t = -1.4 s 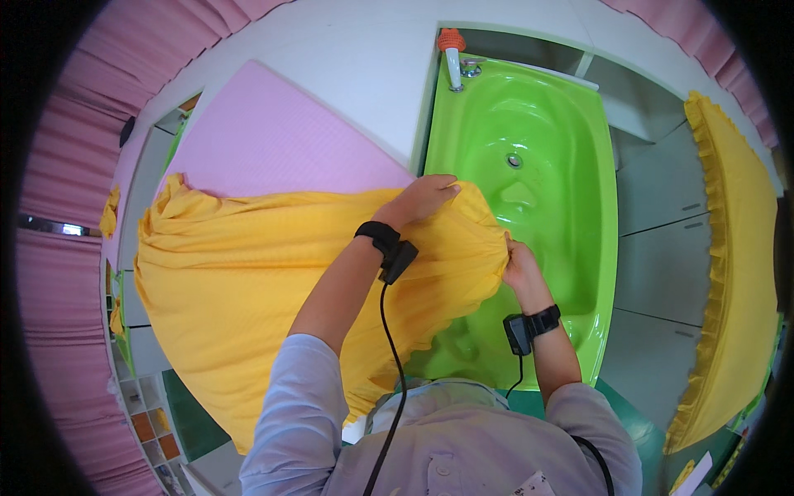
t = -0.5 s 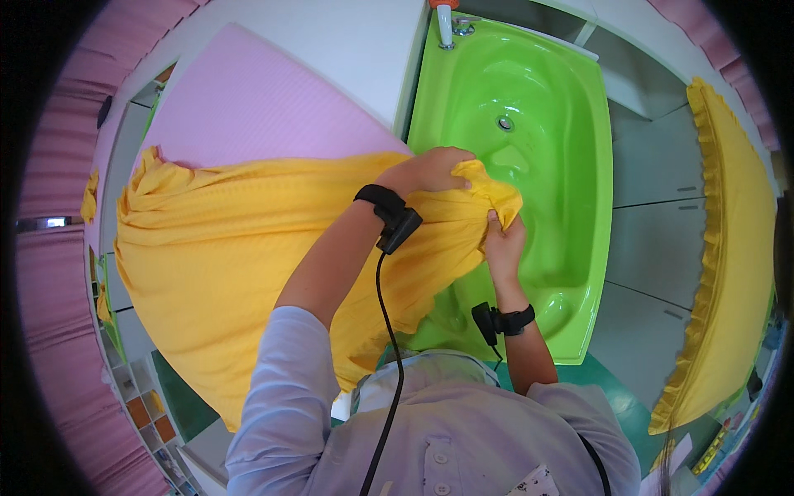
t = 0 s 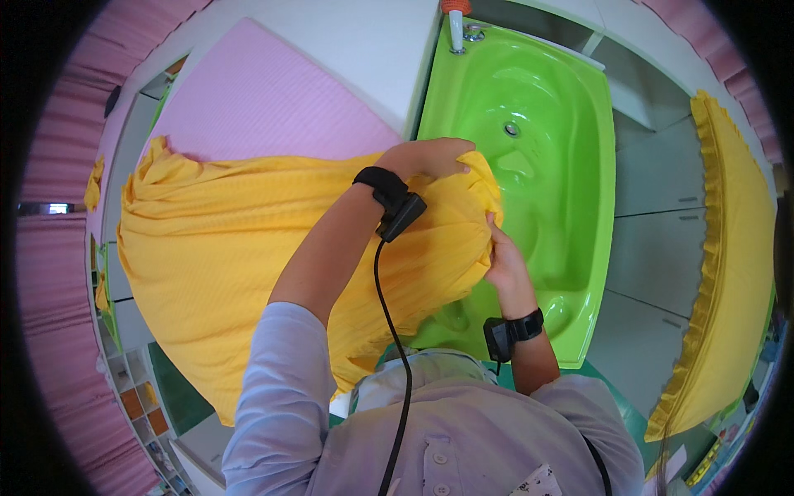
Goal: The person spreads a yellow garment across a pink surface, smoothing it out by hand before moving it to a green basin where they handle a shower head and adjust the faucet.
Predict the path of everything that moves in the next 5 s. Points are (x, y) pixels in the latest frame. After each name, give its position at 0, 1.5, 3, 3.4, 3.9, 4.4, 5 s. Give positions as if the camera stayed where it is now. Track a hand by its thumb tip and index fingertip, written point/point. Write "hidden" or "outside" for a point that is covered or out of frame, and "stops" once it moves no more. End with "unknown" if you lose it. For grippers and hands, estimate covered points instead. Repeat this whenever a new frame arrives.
yellow ruffled fitted sheet: (263, 246) (280, 270) (272, 304) (284, 290) (273, 320) (244, 339) (233, 344)
pink mattress pad: (267, 109) (263, 142) (288, 149) (294, 131) (239, 181) (172, 255) (137, 324)
left hand: (468, 171)/(472, 152) (291, 316)/(282, 300) (267, 424)/(273, 417) (266, 425)/(271, 418) (260, 427)/(267, 421) (244, 415)/(251, 409) (257, 420)/(264, 405)
right hand: (486, 219)/(473, 212) (496, 232)/(477, 227) (526, 206)/(509, 205) (525, 195)/(515, 193) (508, 190)/(526, 182) (372, 322)/(402, 293) (326, 389)/(321, 385)

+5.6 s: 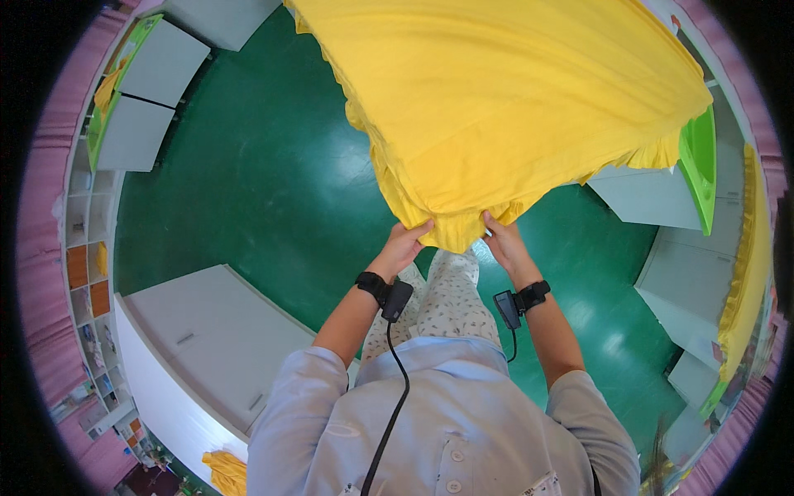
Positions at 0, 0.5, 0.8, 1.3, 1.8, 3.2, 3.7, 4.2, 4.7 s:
yellow ruffled fitted sheet: (496, 81) (488, 80) (498, 74) (496, 63) (504, 49) outside outside outside outside
left hand: (427, 219)/(431, 209) (426, 228)/(428, 215) (425, 233)/(431, 214) (425, 212)/(433, 200) (472, 180)/(471, 175) (186, 113)/(187, 113) (232, 0)/(234, 2) outside outside
right hand: (485, 213)/(485, 198) (471, 240)/(480, 217) (478, 240)/(489, 217) (487, 212)/(483, 198) (527, 189)/(518, 179) (551, 163)/(552, 169) (489, 67)/(490, 74) (371, 2)/(382, 21) (317, 13)/(322, 14)

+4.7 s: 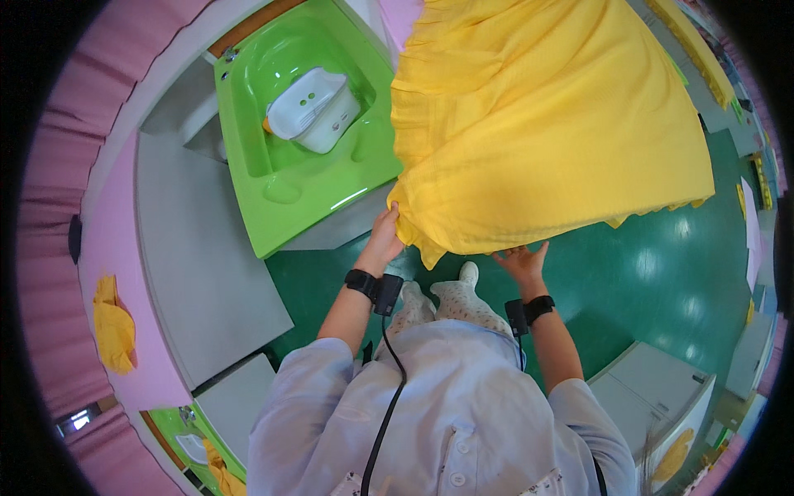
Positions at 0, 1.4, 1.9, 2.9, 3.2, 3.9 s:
yellow ruffled fitted sheet: (546, 118) (573, 168) stops
pink mattress pad: (399, 20) (427, 24) (430, 20) (424, 9) (420, 9) (434, 14)
left hand: (397, 202)/(411, 198) (472, 264)/(470, 237) (512, 264)/(505, 231) (492, 257)/(494, 233) (480, 250)/(475, 227) (503, 266)/(507, 249)
right hand: (546, 235)/(514, 228) (519, 302)/(521, 280) (520, 313)/(519, 288) (509, 290)/(513, 270) (506, 288)/(511, 268) (518, 288)/(525, 270)

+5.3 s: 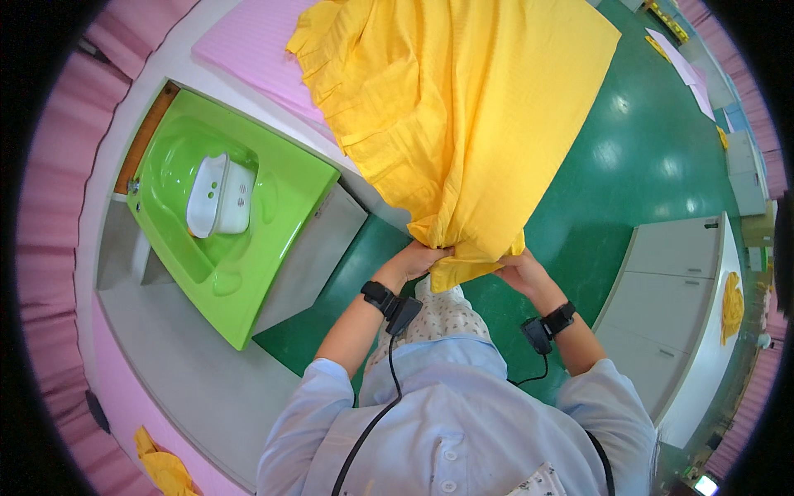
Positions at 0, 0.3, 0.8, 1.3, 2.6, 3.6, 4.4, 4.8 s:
yellow ruffled fitted sheet: (459, 105) (451, 104) (463, 87) (463, 60) (358, 53) (362, 48) (380, 49) (375, 54)
pink mattress pad: (258, 50) (245, 58) (244, 41) outside (187, 36) (191, 56) (229, 117) (223, 128)
left hand: (457, 250)/(460, 229) (445, 251)/(446, 231) (338, 130)/(324, 126) (319, 55)/(294, 62) (195, 91)/(181, 98) (201, 138)/(197, 135) (278, 216)/(270, 217) (293, 168)/(288, 163)
right hand: (498, 254)/(496, 236) (518, 234)/(541, 211) (518, 188)/(531, 175) (541, 190)/(547, 166) (568, 230)/(594, 237) (591, 193)/(621, 211) (522, 108)/(546, 102) (438, 166)/(473, 151)

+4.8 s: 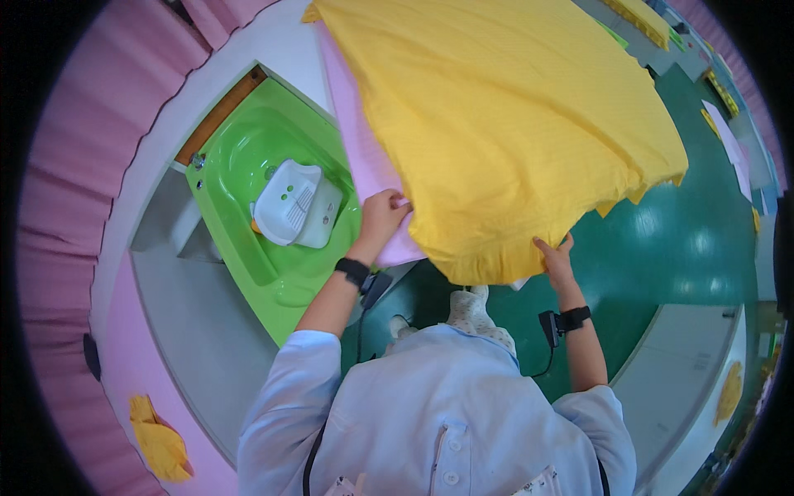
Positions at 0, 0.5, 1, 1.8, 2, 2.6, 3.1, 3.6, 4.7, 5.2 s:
yellow ruffled fitted sheet: (509, 118) (502, 108) (477, 132) (453, 128) (452, 134) (454, 136) (452, 132) (443, 131) (453, 132) (470, 130)
pink mattress pad: (360, 149) (360, 149) (360, 149) (299, 109) (286, 90) (294, 93) (286, 90) (279, 93) (283, 88) (300, 75)
left hand: (408, 207)/(400, 199) (440, 178)/(445, 165) (380, 269)/(384, 239) (378, 270)/(373, 239) (373, 272)/(366, 247) (373, 267)/(375, 256) (375, 258)/(380, 244) (365, 252)/(359, 236) (356, 249)/(354, 234) (355, 236)/(349, 228)
right hand: (536, 239)/(563, 229) (544, 257)/(562, 246) (520, 263)/(534, 254) (465, 253)/(463, 221) (467, 260)/(459, 227) (468, 260)/(463, 226) (467, 265)/(463, 231) (410, 272)/(405, 266) (444, 298)/(452, 286) (488, 255)/(478, 256)

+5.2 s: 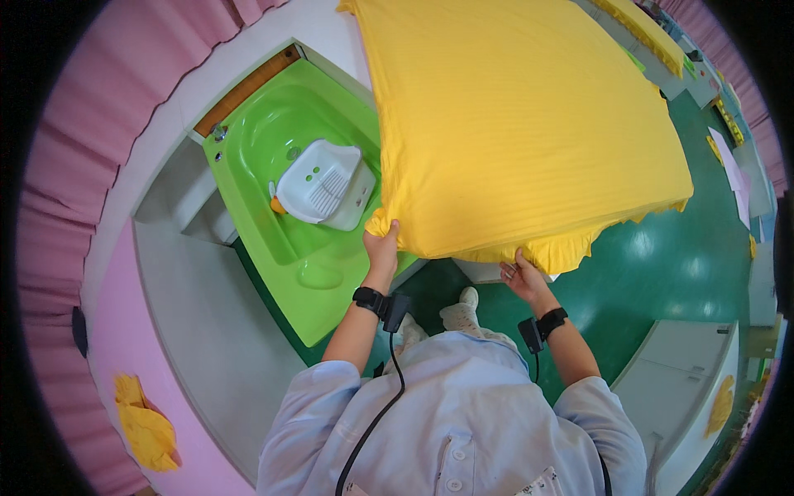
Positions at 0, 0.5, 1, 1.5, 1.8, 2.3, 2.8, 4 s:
left hand: (395, 219)/(388, 210) (422, 212)/(423, 205) (393, 219)/(397, 213) (395, 218)/(387, 206) (398, 214)/(392, 204) (404, 212)/(395, 197) (405, 209)/(392, 204) (391, 209)/(383, 207)
right hand: (518, 251)/(507, 251) (513, 275)/(504, 277) (522, 264)/(511, 255) (497, 262)/(503, 248) (495, 264)/(498, 249) (498, 267)/(502, 250) (493, 252)/(489, 242) (479, 258)/(480, 243)

